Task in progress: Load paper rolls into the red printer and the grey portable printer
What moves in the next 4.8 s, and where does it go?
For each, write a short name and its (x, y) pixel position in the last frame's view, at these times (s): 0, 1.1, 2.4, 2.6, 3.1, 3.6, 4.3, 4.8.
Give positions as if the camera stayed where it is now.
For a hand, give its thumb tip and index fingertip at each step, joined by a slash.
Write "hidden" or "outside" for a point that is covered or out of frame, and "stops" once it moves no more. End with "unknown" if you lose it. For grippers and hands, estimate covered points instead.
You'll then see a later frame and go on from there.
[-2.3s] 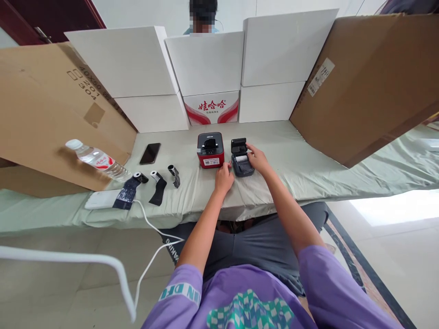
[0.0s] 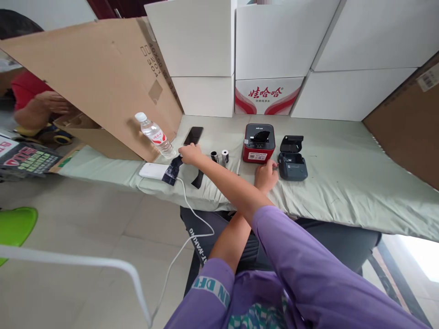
grey portable printer: (292, 163) (292, 163) (292, 164) (293, 165) (293, 166) (290, 163) (298, 158) (303, 161)
paper roll with speckled dark tail: (178, 162) (290, 184) (294, 170) (294, 170) hidden hidden hidden hidden
right hand: (185, 158)/(182, 155) (283, 181)/(276, 180) (297, 146)/(292, 143) (296, 147)/(291, 141) (295, 164)/(292, 160) (284, 173)/(293, 162) (289, 169)/(304, 153) (278, 170)/(280, 158)

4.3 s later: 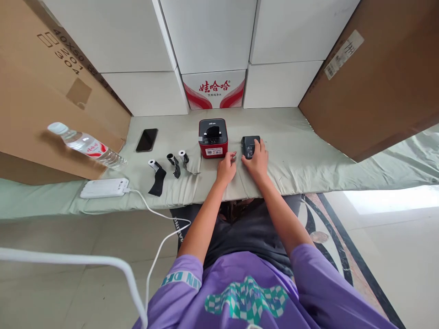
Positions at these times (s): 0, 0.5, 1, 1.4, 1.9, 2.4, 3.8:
black paper roll with long tail: hidden hidden hidden (212, 138) (214, 132) (141, 142) (144, 181)
left hand: (232, 164)/(236, 156) (200, 149)/(204, 136) (193, 143)/(201, 140) (196, 135)/(201, 136) (210, 136)/(214, 134) (139, 143)/(134, 135) (160, 165)/(156, 159)
right hand: (244, 157)/(254, 141) (234, 160)/(235, 148) stops

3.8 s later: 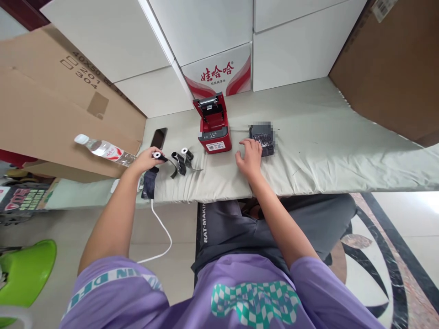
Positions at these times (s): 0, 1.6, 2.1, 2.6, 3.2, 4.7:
white paper roll with dark tail: (187, 154) (213, 124) (215, 129) hidden hidden hidden
black paper roll with long tail: (149, 181) (151, 168) stops
left hand: (167, 164)/(164, 158) (211, 128)/(213, 123) (212, 108)/(214, 111) (210, 114)/(206, 128) (225, 115)/(215, 123) (243, 148)/(248, 135)

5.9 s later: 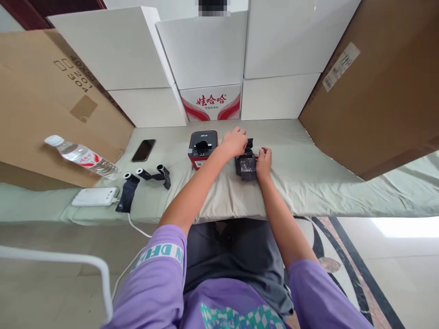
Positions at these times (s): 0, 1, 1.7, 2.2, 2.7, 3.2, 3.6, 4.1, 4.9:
paper roll with speckled dark tail: (247, 165) (247, 162) (252, 144) (192, 173) (186, 173) (181, 173) stops
left hand: (242, 149)/(244, 148) (243, 155)/(246, 148) (245, 144)/(246, 138) (190, 172)/(189, 163) unknown

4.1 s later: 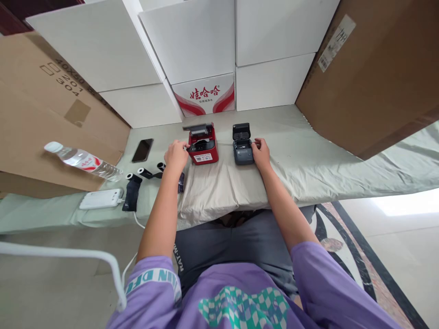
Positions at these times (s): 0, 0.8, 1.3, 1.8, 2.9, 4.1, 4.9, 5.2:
white paper roll with dark tail: hidden (201, 135) (134, 182) (143, 190) stops
black paper roll with long tail: (134, 180) hidden hidden (133, 179) (200, 138) hidden hidden hidden
left hand: (181, 152)/(190, 149) (195, 139)/(199, 136) (131, 183)/(127, 178) (130, 174)/(121, 171) (202, 140)/(206, 135) (207, 129)/(202, 140) (166, 175)/(164, 170) (160, 170)/(160, 161)

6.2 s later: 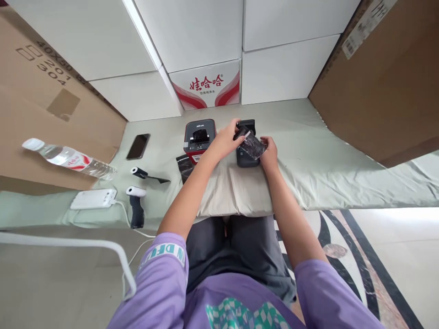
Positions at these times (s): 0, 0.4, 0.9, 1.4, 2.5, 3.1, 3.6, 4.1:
left hand: (243, 137)/(245, 126) (247, 143)/(251, 138) (249, 143)/(251, 146) (253, 149)/(250, 145) (237, 142)/(235, 146) (240, 147)/(237, 139) (237, 146)/(238, 143) (230, 189)/(235, 187)
right hand: (258, 142)/(260, 139) (260, 142)/(262, 138) (265, 132)/(264, 131) (257, 124)/(252, 122) (248, 142)/(244, 130) (252, 147)/(249, 124) (252, 140)/(262, 121) (251, 140)/(254, 130)

